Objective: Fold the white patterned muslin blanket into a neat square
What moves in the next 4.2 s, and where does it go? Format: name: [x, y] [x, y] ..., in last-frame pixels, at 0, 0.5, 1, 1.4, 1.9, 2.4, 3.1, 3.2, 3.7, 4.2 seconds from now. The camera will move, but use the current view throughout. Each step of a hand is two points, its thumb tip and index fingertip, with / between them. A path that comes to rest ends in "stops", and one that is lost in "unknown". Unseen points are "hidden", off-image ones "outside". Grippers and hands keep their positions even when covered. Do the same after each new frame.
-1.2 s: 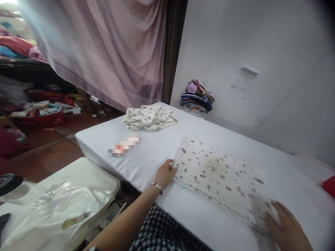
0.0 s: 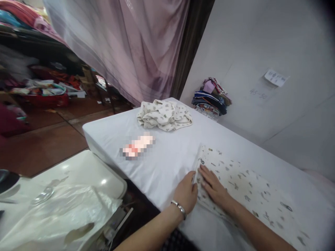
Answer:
folded white patterned muslin blanket: [243, 192] [241, 190] [251, 198] [253, 198] [242, 189] [238, 189] [235, 189] [232, 191] [229, 193] [253, 179]
left hand: [195, 186]/[195, 173] [193, 186]/[196, 173] [192, 183]/[194, 171] [196, 176]/[195, 170] [213, 190]/[207, 171] [214, 192]/[207, 172] [206, 162]/[200, 154] [204, 153]/[200, 145] [206, 148]/[205, 145] [223, 129]/[222, 125]
right hand: [202, 182]/[198, 169] [203, 153]/[205, 147] [199, 183]/[198, 170] [197, 186]/[196, 172] [241, 213]/[238, 192] [280, 231]/[276, 217] [293, 220]/[296, 212] [289, 207]/[290, 198] [278, 192]/[269, 186] outside/[323, 185]

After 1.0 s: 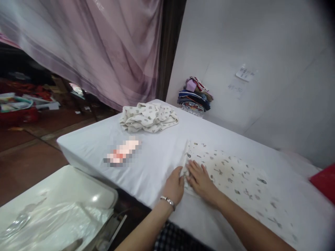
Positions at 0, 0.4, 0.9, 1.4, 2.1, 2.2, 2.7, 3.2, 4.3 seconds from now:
folded white patterned muslin blanket: [231, 180] [234, 180] [226, 174] [223, 175] [221, 176] [219, 178] [217, 181] [234, 164] [228, 175]
left hand: [181, 178]/[182, 167] [183, 171]/[182, 166] [201, 181]/[195, 165] [202, 182]/[195, 166] [192, 156]/[187, 150] [190, 148]/[186, 142] [193, 143]/[192, 141] [204, 123]/[203, 120] [180, 178]/[187, 179]
right hand: [187, 177]/[186, 165] [185, 180]/[184, 167] [225, 195]/[223, 178] [259, 203]/[256, 193] [269, 192]/[272, 185] [266, 182]/[267, 174] [257, 172]/[250, 168] [295, 159]/[286, 158] [290, 240]/[274, 220]

